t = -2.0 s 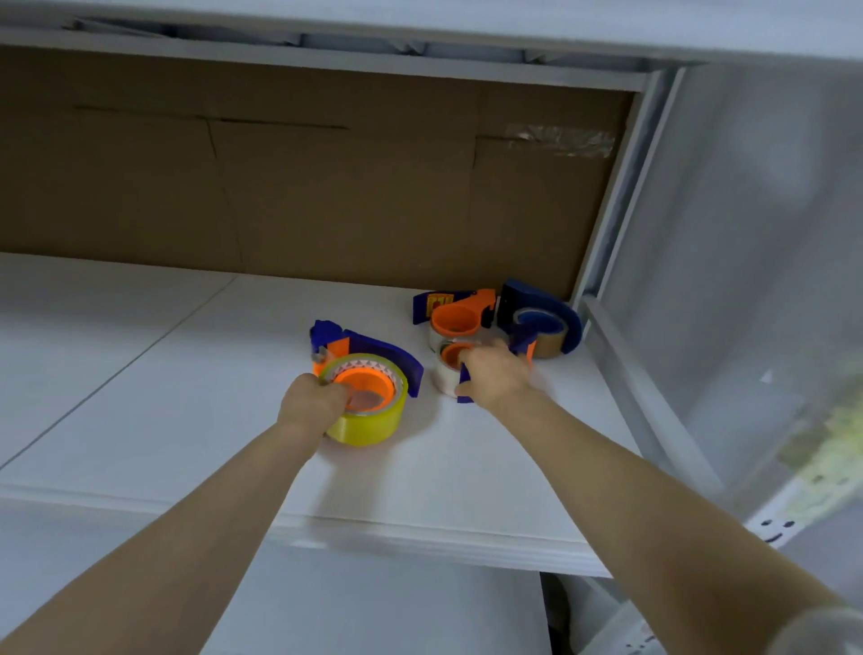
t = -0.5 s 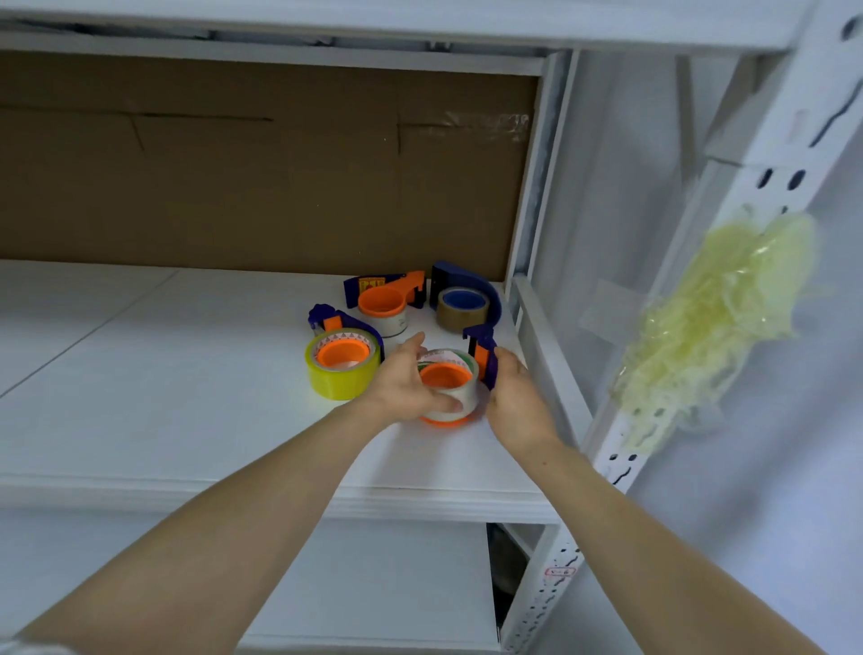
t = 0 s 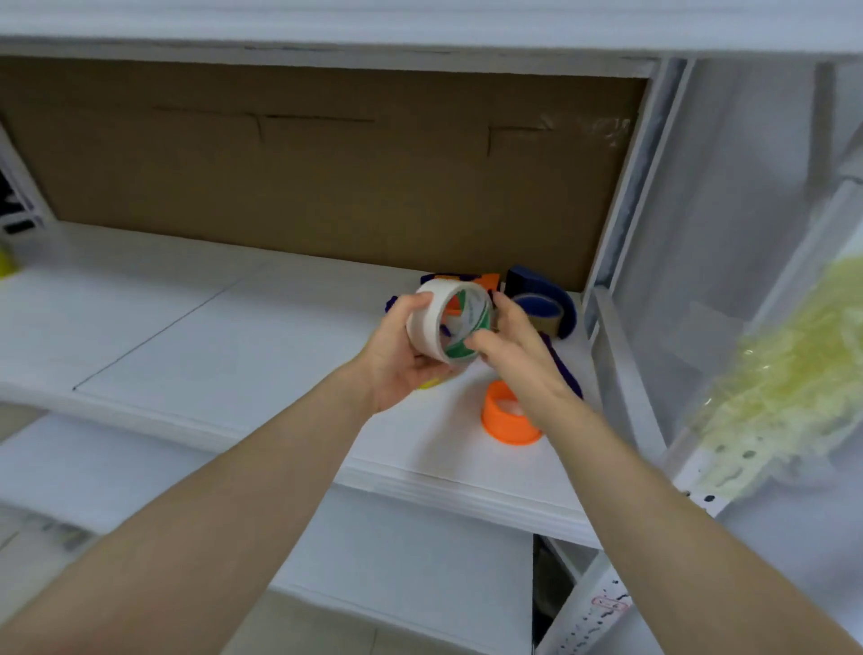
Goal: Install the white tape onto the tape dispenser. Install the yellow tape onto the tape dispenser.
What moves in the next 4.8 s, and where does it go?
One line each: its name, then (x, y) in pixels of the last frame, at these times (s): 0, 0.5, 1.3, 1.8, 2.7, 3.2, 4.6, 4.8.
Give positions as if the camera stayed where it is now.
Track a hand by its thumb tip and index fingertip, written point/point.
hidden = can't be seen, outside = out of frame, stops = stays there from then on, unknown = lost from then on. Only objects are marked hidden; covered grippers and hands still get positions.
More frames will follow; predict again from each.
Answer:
blue and orange tape dispenser: (519, 408) (519, 408) (519, 408) (519, 408) (519, 408) (519, 408) (490, 401) (464, 420)
white tape roll with green core: (450, 321) (3, 348) outside outside hidden hidden hidden hidden
yellow tape roll with green core: hidden outside outside outside outside (9, 368) (515, 352) (468, 364)
left hand: (433, 301)/(454, 317) outside outside outside outside outside/(25, 337) (482, 439)/(485, 372) (427, 397)/(434, 346)
right hand: (464, 335)/(476, 290) (39, 336)/(39, 295) outside outside outside outside/(17, 360) (516, 346)/(537, 318) (480, 349)/(484, 317)

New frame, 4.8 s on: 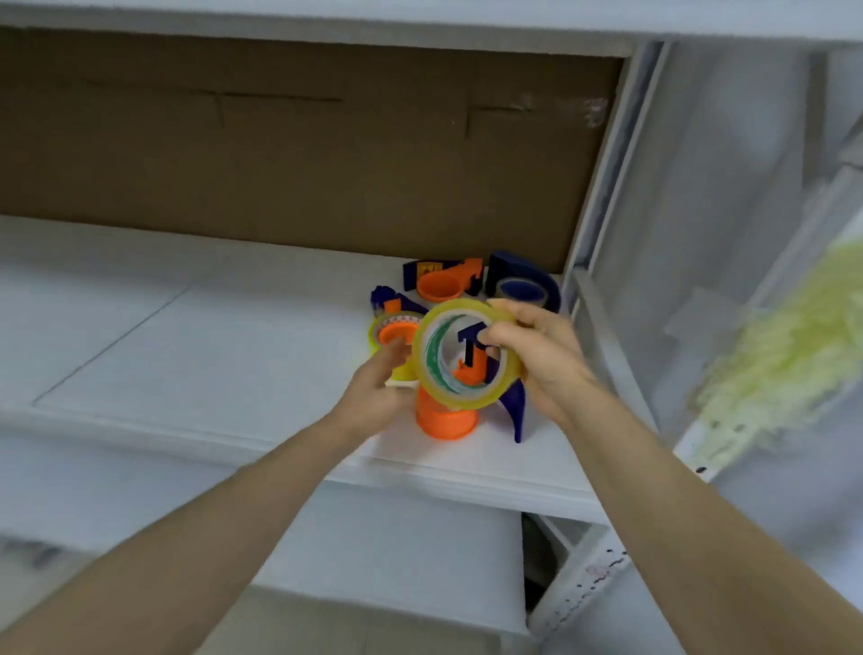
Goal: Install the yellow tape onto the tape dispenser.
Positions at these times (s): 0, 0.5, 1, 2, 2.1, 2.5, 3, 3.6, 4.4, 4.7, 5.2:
blue and orange tape dispenser: (472, 400) (472, 400) (472, 400) (472, 400) (472, 400) (472, 400) (472, 400) (472, 400) (488, 375) (464, 390) (470, 432)
yellow tape roll with green core: (465, 354) (424, 334) (426, 355) (447, 362) (455, 356) (461, 334) (441, 371) (454, 384) (460, 369) (452, 385) (460, 389)
left hand: (424, 390)/(428, 337) (430, 364)/(405, 312) (409, 355)/(425, 344) (414, 298)/(421, 330) (415, 301)/(409, 322) (417, 306)/(407, 314) (423, 356)/(421, 348) (442, 336)/(444, 345) (438, 350)/(438, 348) (447, 374)/(458, 358) (451, 409)/(468, 368)
right hand: (477, 338)/(479, 306) (465, 342)/(479, 290) (468, 328)/(460, 292) (476, 353)/(471, 298) (477, 349)/(477, 290) (475, 330)/(486, 271) (464, 341)/(474, 351) (475, 372)/(496, 359) (479, 385)/(483, 386) (497, 361)/(500, 356) (484, 346)/(481, 387)

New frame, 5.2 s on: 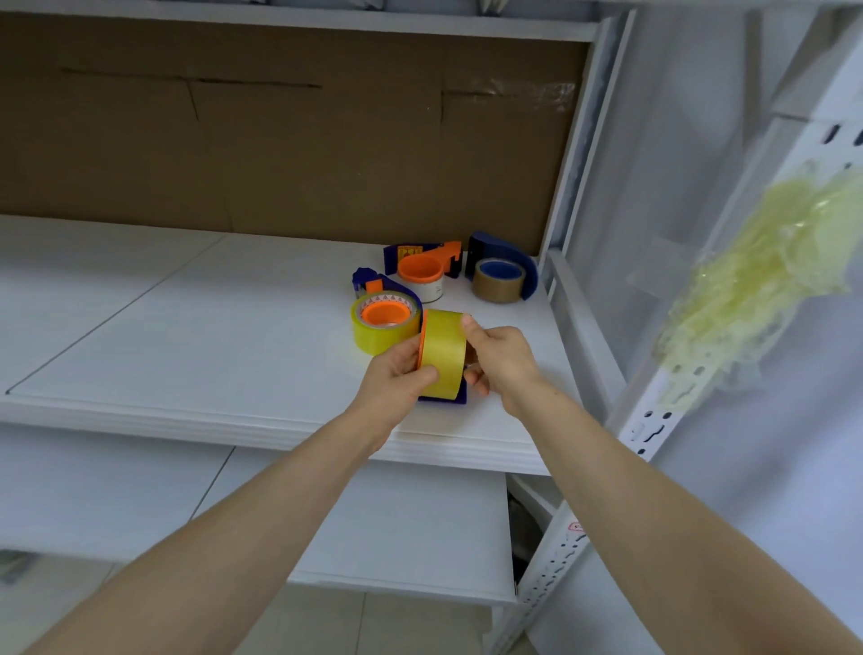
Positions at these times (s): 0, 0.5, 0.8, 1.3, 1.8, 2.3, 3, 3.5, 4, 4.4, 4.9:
blue and orange tape dispenser: (453, 385) (458, 370) (457, 363) (454, 358) (452, 358) (451, 363) (447, 372) (446, 372) (427, 371) (442, 361) (454, 341)
yellow tape roll with green core: (442, 354) (434, 361) (437, 357) (436, 355) (435, 354) (436, 358) (438, 362) (438, 363) (436, 365) (477, 357) (530, 317)
left hand: (435, 375)/(449, 335) (431, 326)/(435, 340) (437, 341)/(445, 344) (434, 335)/(443, 340) (430, 336)/(442, 338) (433, 332)/(438, 337) (441, 337)/(442, 341) (444, 347)/(447, 341) (446, 350)/(449, 345) (451, 343)/(453, 334) (422, 303)/(404, 304)
right hand: (463, 314)/(463, 352) (441, 336)/(457, 375) (442, 345)/(446, 363) (448, 334)/(446, 350) (446, 330)/(444, 343) (440, 314)/(438, 312) (454, 308)/(452, 302) (444, 306)/(449, 313) (451, 311)/(461, 328) (478, 334)/(480, 338) (532, 302)/(563, 286)

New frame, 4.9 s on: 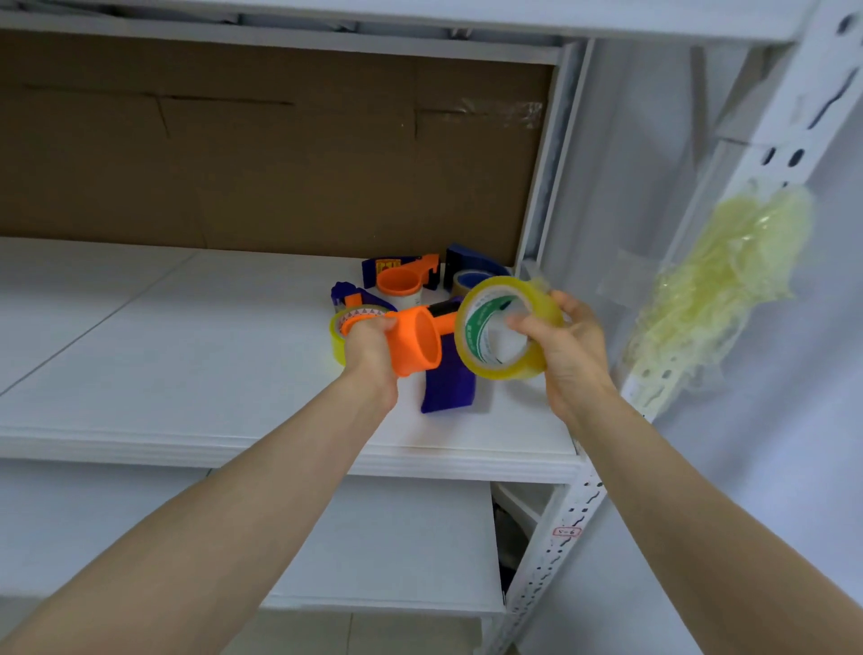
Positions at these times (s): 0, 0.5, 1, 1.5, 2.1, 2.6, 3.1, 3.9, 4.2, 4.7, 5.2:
blue and orange tape dispenser: (434, 354) (440, 382) (418, 354) (425, 367) (438, 389) (438, 386) (442, 385) (440, 388) (445, 392) (447, 397) (449, 401)
yellow tape roll with green core: (507, 328) (451, 328) (439, 349) (419, 378) (413, 389) (402, 395) (402, 395) (400, 397) (404, 394) (396, 402) (401, 402)
left hand: (402, 317)/(384, 318) (400, 281)/(438, 296) (461, 360)/(452, 327) (435, 408)/(433, 364) (424, 372)/(424, 366) (404, 341)/(409, 365) (404, 340)/(408, 362) (405, 340)/(406, 360) (403, 349)/(403, 352) (394, 342)/(393, 364) (405, 345)/(405, 359)
right hand: (509, 314)/(537, 297) (469, 304)/(468, 277) (447, 313)/(422, 316) (432, 333)/(432, 335) (442, 333)/(448, 341) (455, 349)/(445, 346) (422, 347)/(431, 349) (445, 346)/(445, 359) (451, 344)/(456, 357) (463, 367)/(476, 370) (456, 362)/(466, 370)

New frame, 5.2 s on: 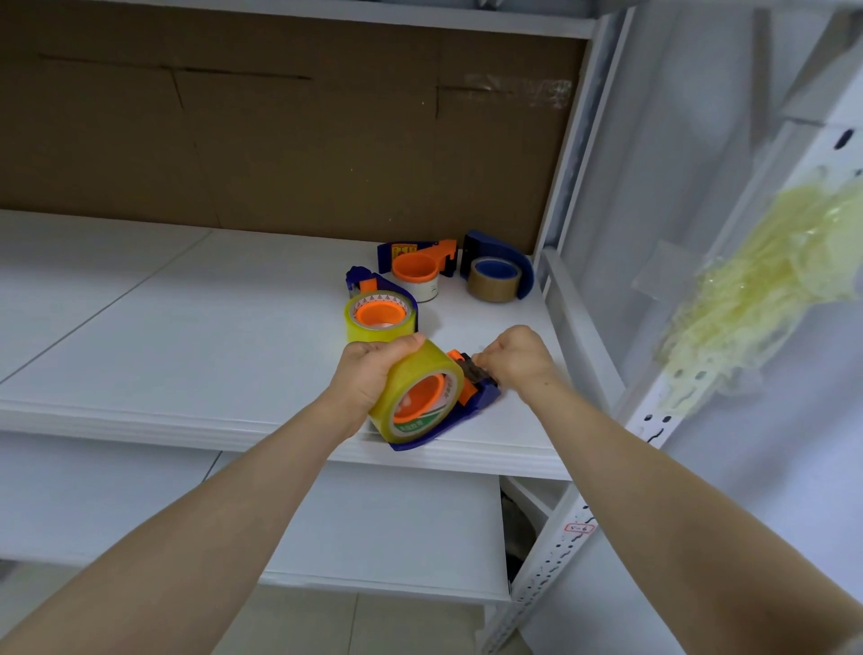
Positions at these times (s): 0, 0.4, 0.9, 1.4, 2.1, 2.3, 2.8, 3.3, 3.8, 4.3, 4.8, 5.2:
blue and orange tape dispenser: (467, 393) (466, 394) (467, 400) (467, 400) (480, 406) (478, 402) (466, 385) (460, 359) (447, 353) (451, 352) stops
yellow tape roll with green core: (417, 393) (414, 391) (407, 410) (408, 413) (407, 418) (404, 417) (400, 422) (419, 406) (414, 399) (417, 396) (418, 396) (410, 395)
left hand: (423, 334)/(422, 348) (430, 338)/(432, 328) (464, 399)/(464, 401) (452, 390)/(464, 396) (467, 408)/(467, 405) (457, 381)/(487, 395) (440, 384)/(475, 374) (438, 381)/(456, 336) (448, 367)/(435, 345) (450, 367)/(435, 346) (438, 352)/(432, 346) (427, 342)/(420, 342)
right hand: (473, 353)/(483, 361) (475, 354)/(478, 371) (471, 345)/(479, 362) (474, 349)/(479, 367) (483, 362)/(497, 378) (488, 369)/(497, 374) (470, 337)/(478, 341) (460, 295)/(467, 307) (451, 280)/(454, 285) (455, 278)/(465, 278) (464, 275)/(470, 281) (466, 260)/(470, 277)

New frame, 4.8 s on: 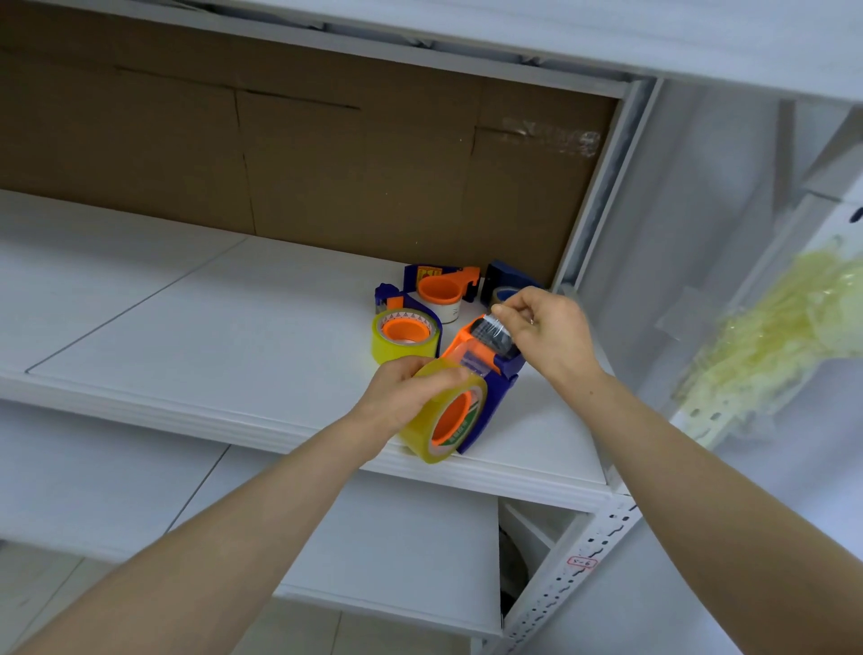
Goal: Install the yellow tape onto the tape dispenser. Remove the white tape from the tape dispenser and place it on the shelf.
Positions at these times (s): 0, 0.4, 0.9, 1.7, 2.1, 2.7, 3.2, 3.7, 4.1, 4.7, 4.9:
blue and orange tape dispenser: (483, 370) (480, 366) (475, 370) (472, 368) (469, 359) (508, 325) (495, 337) stops
yellow tape roll with green core: (444, 411) (437, 410) (434, 414) (437, 411) (435, 407) (489, 356) (500, 370) stops
labelled blue and orange dispenser with white tape: (441, 290) (441, 290) (441, 290) (441, 290) (441, 290) (441, 290) (441, 290) (439, 285) (404, 234) (310, 299) (321, 314)
left hand: (468, 371)/(461, 364) (458, 361)/(451, 360) (442, 356)/(437, 367) (441, 349)/(437, 362) (425, 339)/(420, 363) (399, 294)/(413, 325) (408, 299)/(401, 302) (377, 279)/(373, 284) (344, 256)/(332, 244) (286, 339)/(293, 323) (306, 356)/(306, 343)
right hand: (497, 301)/(500, 308) (500, 288)/(502, 304) (489, 316)/(496, 321) (477, 313)/(469, 324) (487, 332)/(473, 336) (506, 356)/(513, 347) (503, 349)/(518, 342) (436, 314)/(450, 306) (412, 264)/(416, 272) (340, 308)/(358, 255) (322, 328)/(323, 322)

